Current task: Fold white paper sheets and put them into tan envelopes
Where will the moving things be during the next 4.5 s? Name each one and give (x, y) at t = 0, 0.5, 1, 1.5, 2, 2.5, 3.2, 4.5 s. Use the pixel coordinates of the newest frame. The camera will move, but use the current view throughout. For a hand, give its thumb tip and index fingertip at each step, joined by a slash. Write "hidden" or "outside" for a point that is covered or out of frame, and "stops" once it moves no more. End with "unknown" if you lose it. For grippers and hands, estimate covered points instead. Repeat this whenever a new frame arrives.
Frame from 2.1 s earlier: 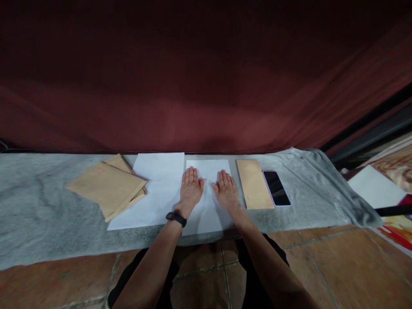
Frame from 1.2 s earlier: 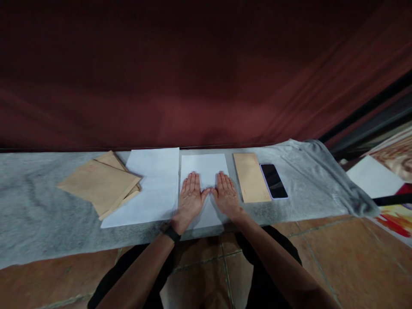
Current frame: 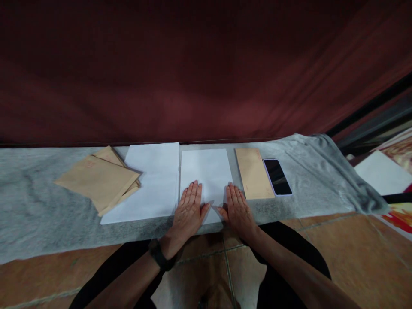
left hand: (208, 204)/(201, 185) (208, 204)/(201, 186) (209, 200)/(209, 182) (207, 179)/(208, 167) (210, 171)/(213, 165) (217, 160)/(219, 151) (224, 163)/(225, 154) (193, 227)/(200, 210)
right hand: (217, 208)/(227, 188) (220, 221)/(233, 198) (216, 201)/(216, 186) (211, 180)/(210, 170) (204, 192)/(204, 180) (200, 198)/(200, 183) (200, 198)/(200, 183) (223, 215)/(223, 196)

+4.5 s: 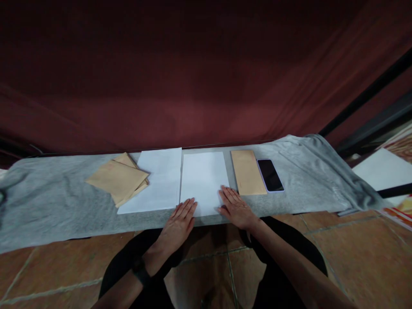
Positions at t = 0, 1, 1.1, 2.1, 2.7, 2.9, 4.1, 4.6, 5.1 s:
left hand: (191, 219)/(198, 205) (187, 207)/(186, 196) (187, 201)/(184, 192) (187, 190)/(185, 176) (209, 184)/(207, 173) (210, 184)/(204, 172) (203, 196)/(203, 181) (199, 193)/(193, 180) (208, 181)/(208, 170)
right hand: (219, 210)/(219, 193) (232, 195)/(229, 199) (232, 193)/(229, 197) (225, 189)/(222, 178) (209, 185)/(206, 175) (208, 184)/(208, 173) (206, 195)/(210, 180) (215, 190)/(221, 175) (207, 175)/(208, 169)

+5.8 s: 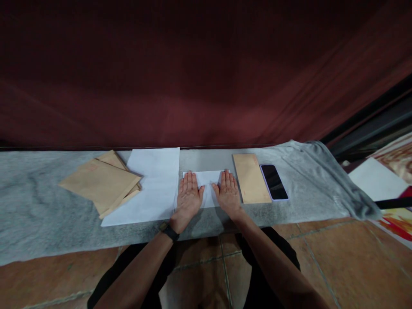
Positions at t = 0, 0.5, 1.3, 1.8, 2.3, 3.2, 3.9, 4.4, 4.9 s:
left hand: (202, 187)/(193, 175) (205, 202)/(204, 185) (203, 206)/(195, 189) (209, 206)/(207, 189) (213, 202)/(207, 186) (225, 227)/(222, 206) (209, 201)/(211, 192) (208, 191)/(199, 176) (201, 188)/(195, 174)
right hand: (214, 185)/(224, 172) (208, 198)/(211, 183) (215, 203)/(222, 185) (215, 200)/(213, 186) (215, 196)/(213, 183) (205, 195)/(200, 185) (211, 190)/(208, 178) (210, 195)/(210, 182) (213, 190)/(220, 175)

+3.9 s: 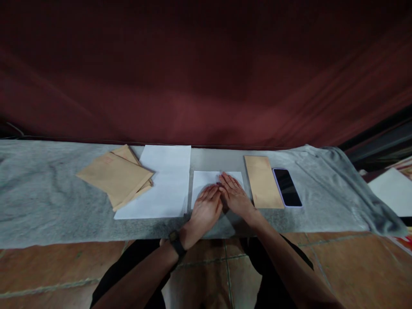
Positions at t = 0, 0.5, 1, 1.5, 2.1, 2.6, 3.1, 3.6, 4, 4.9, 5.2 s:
left hand: (220, 202)/(222, 193) (218, 191)/(210, 176) (212, 188)/(207, 173) (216, 194)/(212, 178) (211, 194)/(206, 178) (217, 212)/(221, 194) (221, 213)/(215, 192) (226, 215)/(222, 194) (225, 213)/(223, 194) (220, 194)/(215, 179) (212, 185)/(206, 174)
right hand: (222, 190)/(219, 179) (221, 196)/(220, 182) (224, 191)/(231, 176) (220, 193)/(227, 178) (225, 195)/(236, 178) (215, 211)/(219, 191) (225, 207)/(231, 188) (221, 203)/(223, 185) (219, 199)/(221, 184) (226, 189)/(231, 175) (226, 189)/(233, 175)

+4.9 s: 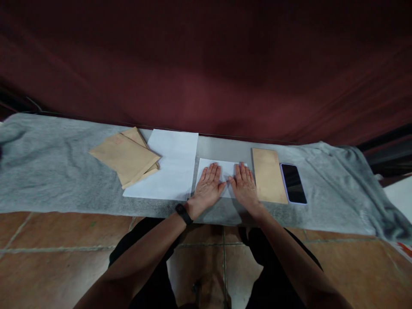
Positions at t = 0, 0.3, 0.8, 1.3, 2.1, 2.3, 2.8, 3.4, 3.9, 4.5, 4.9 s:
left hand: (224, 183)/(220, 168) (216, 174)/(211, 162) (214, 168)/(212, 161) (210, 169)/(207, 170) (198, 176)/(200, 166) (207, 179)/(208, 172) (206, 176)/(205, 161) (208, 179)/(207, 170) (220, 194)/(225, 178) (219, 193)/(215, 174) (219, 186)/(222, 169)
right hand: (230, 179)/(236, 166) (230, 179)/(238, 166) (219, 193)/(222, 177) (217, 205)/(217, 183) (232, 186)/(226, 185) (236, 179)/(231, 177) (238, 181)/(243, 167) (231, 184)/(227, 173) (218, 191)/(222, 175) (226, 193)/(235, 176) (223, 184)/(226, 169)

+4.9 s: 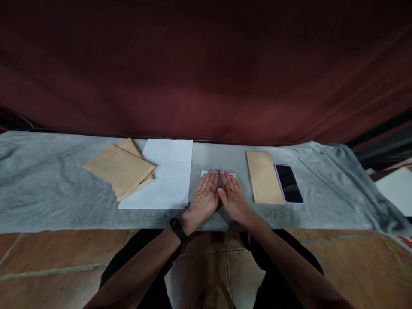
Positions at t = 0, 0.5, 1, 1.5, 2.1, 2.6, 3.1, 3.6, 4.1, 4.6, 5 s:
white paper sheet: (219, 185) (218, 185) (218, 185) (218, 184) (233, 172) (221, 186) stops
left hand: (215, 191)/(218, 175) (214, 188)/(215, 173) (210, 185)/(204, 172) (206, 180)/(199, 167) (210, 168)/(210, 165) (207, 185)/(204, 164) (204, 185)/(205, 169) (225, 196)/(218, 179) (211, 190)/(205, 175) (226, 213)/(222, 192) (230, 226)/(227, 201)
right hand: (220, 189)/(222, 174) (218, 190)/(224, 175) (224, 189)/(234, 175) (213, 200)/(222, 181) (236, 176)/(226, 172) (244, 178)/(243, 170) (217, 194)/(218, 180) (222, 194)/(223, 178) (228, 192)/(235, 177) (219, 196)/(217, 183) (220, 187)/(217, 176)

